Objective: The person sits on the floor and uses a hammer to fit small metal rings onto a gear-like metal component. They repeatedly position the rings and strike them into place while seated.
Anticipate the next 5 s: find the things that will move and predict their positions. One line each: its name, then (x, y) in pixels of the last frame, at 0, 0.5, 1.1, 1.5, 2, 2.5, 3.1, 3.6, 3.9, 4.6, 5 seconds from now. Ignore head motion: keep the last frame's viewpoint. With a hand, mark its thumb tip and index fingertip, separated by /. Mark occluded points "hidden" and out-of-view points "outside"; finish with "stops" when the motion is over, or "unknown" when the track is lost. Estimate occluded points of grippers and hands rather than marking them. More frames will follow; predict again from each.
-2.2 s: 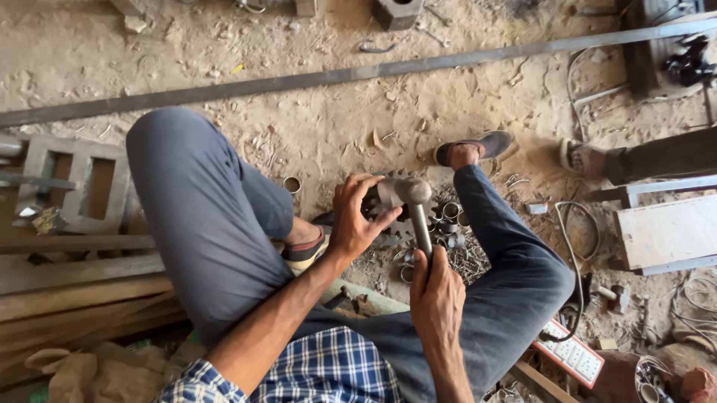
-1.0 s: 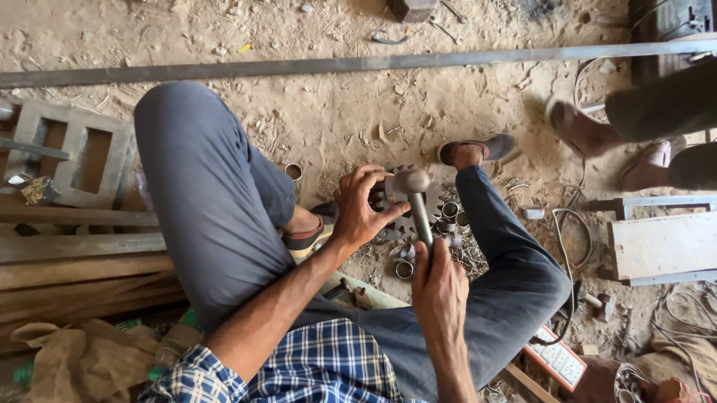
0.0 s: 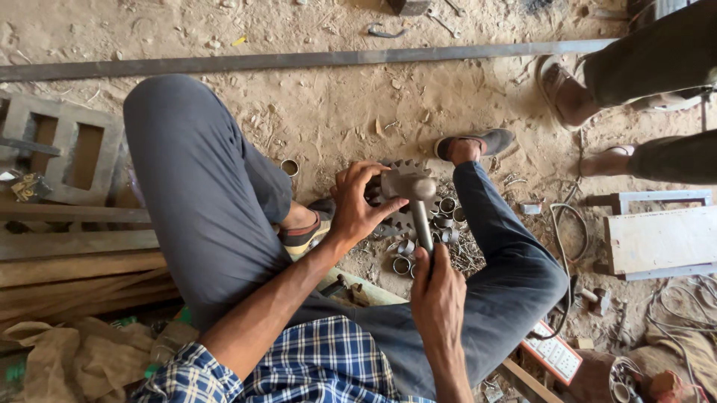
ball-peen hammer with metal handle: (420, 217) (434, 211) (443, 212) (437, 215) (426, 214) (429, 216) (446, 226) (439, 233) (438, 231) (407, 223) (396, 229)
wide metal ring: (387, 187) (390, 187) (391, 188) (390, 189) (389, 184) (384, 188) (381, 190) (377, 196) (379, 196) (375, 198) (366, 198)
left hand: (408, 205)/(388, 167) (407, 209)/(388, 166) (405, 206)/(390, 167) (409, 208)/(391, 167) (406, 207)/(388, 166) (404, 210)/(387, 166) (404, 203)/(383, 169) (401, 211)/(375, 175) (402, 212)/(379, 175) (389, 214)/(388, 175) (385, 215)/(384, 175)
right hand: (423, 249)/(426, 263) (427, 249)/(436, 247) (435, 244)/(438, 251) (432, 247)/(439, 253) (423, 252)/(436, 246) (426, 252)/(431, 259) (437, 254)/(445, 264) (432, 262)/(439, 271) (430, 262)/(441, 263) (411, 255)/(422, 263) (399, 260)/(410, 267)

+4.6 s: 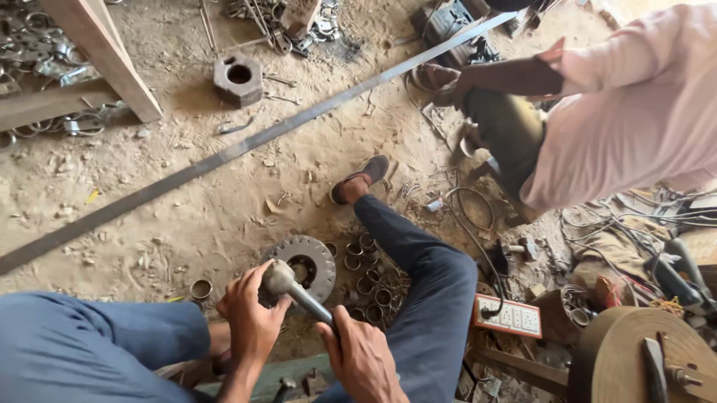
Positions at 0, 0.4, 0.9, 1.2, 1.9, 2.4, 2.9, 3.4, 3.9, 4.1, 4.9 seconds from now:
ball-peen hammer with metal handle: (305, 300) (297, 312) (299, 302) (298, 304) (319, 296) (316, 301) (325, 286) (314, 292) (321, 285) (313, 291) (338, 278)
wide metal ring: (270, 288) (260, 295) (264, 288) (262, 293) (271, 280) (273, 283) (277, 275) (272, 281) stops
right hand: (322, 328)/(336, 328) (313, 340)/(328, 339) (314, 334)/(331, 336) (313, 332)/(331, 334) (334, 330)/(344, 325) (326, 331)/(338, 330) (335, 321)/(347, 322) (331, 322)/(342, 319) (333, 321)/(343, 310) (326, 323)/(338, 324) (349, 309)/(356, 326)

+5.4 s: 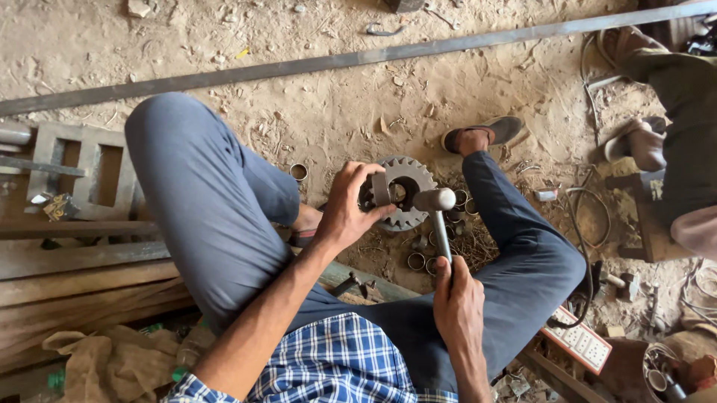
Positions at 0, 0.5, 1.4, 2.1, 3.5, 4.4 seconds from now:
ball-peen hammer with metal handle: (439, 228) (431, 224) (419, 196) (420, 196) (413, 192) (428, 194)
wide metal ring: (379, 189) (381, 178) stops
left hand: (395, 210)/(381, 171) (400, 194)/(382, 159) (397, 193)/(377, 156) (397, 195)/(377, 157) stops
right hand: (442, 260)/(445, 274) (435, 256)/(439, 267) (420, 230)/(430, 232) (421, 228)/(428, 238) (417, 226)/(430, 225) (429, 225)/(430, 238)

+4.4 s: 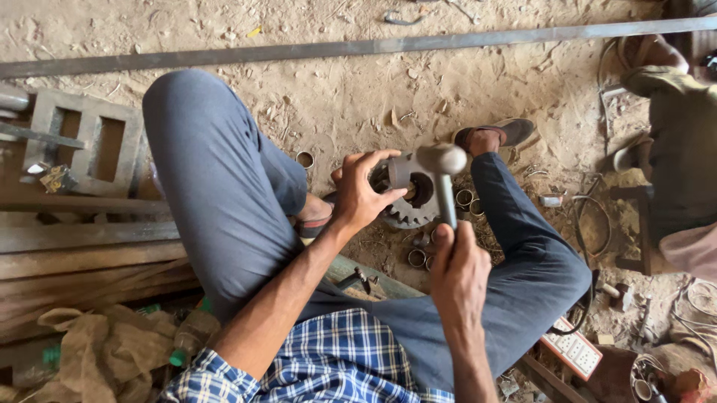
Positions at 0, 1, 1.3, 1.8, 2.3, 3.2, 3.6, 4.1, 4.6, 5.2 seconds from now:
ball-peen hammer with metal handle: (445, 194) (416, 221) (417, 238) stops
wide metal ring: (398, 172) (380, 163) (377, 160) stops
left hand: (404, 193)/(395, 154) (391, 185)/(381, 141) (387, 180)/(374, 138) stops
right hand: (442, 226)/(442, 238) (431, 256)/(446, 229) (475, 244)/(503, 216) (486, 246)/(510, 217) (491, 247)/(515, 216) (502, 247)/(511, 218) (500, 247)/(508, 218) (501, 244)/(491, 219) (506, 242)/(490, 217) (454, 260)/(468, 229)

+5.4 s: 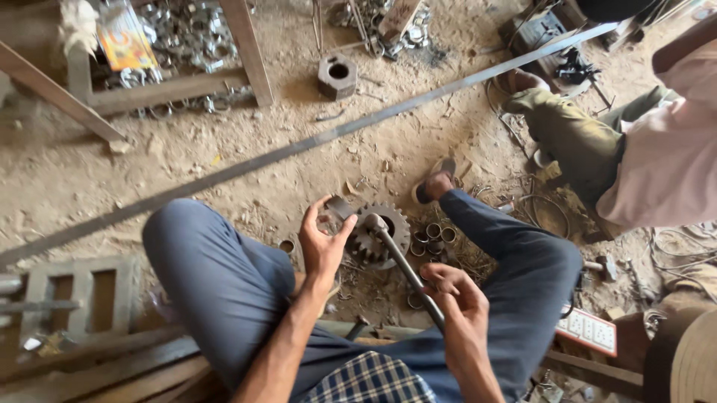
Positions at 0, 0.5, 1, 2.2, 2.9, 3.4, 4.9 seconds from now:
ball-peen hammer with metal handle: (401, 262) (401, 262) (401, 262) (401, 262) (401, 262) (387, 238) (383, 237)
wide metal ring: (338, 209) (326, 206) (330, 205) (326, 210) (331, 205) (352, 222) (343, 207)
left hand: (354, 216)/(329, 196) (346, 210)/(326, 194) (348, 213)/(328, 198) (344, 216)/(320, 198) (349, 213)/(322, 191) (364, 232)/(345, 203) (357, 217)/(336, 193)
right hand: (433, 288)/(434, 275) (463, 283)/(468, 259) (452, 262)/(459, 247) (341, 330)/(331, 311) (330, 345)/(321, 337) (396, 257)/(400, 227) (392, 264)/(392, 229)

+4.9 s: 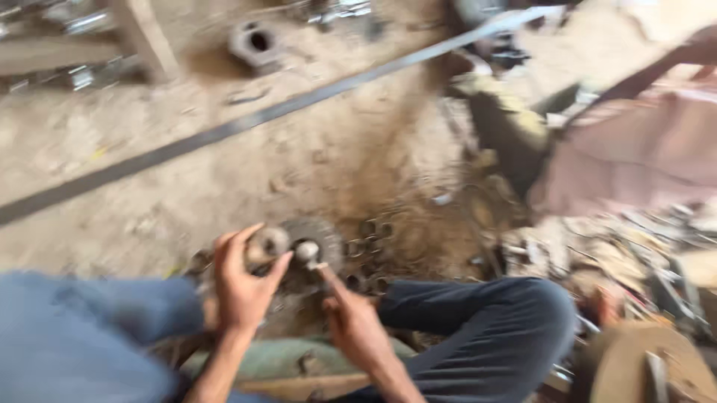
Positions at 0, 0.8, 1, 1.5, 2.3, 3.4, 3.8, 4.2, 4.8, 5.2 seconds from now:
ball-peen hammer with metal handle: (320, 270) (331, 273) (333, 273) (310, 271) (307, 272) (304, 289) (309, 287) (334, 286) (329, 290) (383, 286)
wide metal ring: (270, 243) (291, 247) (288, 243) (287, 245) (290, 251) (299, 244) (297, 246) (282, 246) (269, 241) (280, 262)
left hand: (287, 254)/(260, 226) (305, 258)/(283, 226) (304, 257)/(283, 222) (305, 261)/(282, 228) (307, 266)/(284, 232) (312, 265)/(289, 231) (309, 264)/(287, 232) (296, 256)/(270, 235) (289, 251)/(259, 224) (283, 277)/(280, 248)
right hand: (329, 304)/(330, 262) (335, 283)/(340, 248) (339, 282)/(349, 247) (324, 280)/(329, 245) (324, 277)/(330, 251) (329, 292)/(346, 270) (331, 289)/(336, 263) (345, 292)/(357, 270) (329, 300)/(344, 264) (323, 369)/(345, 280)

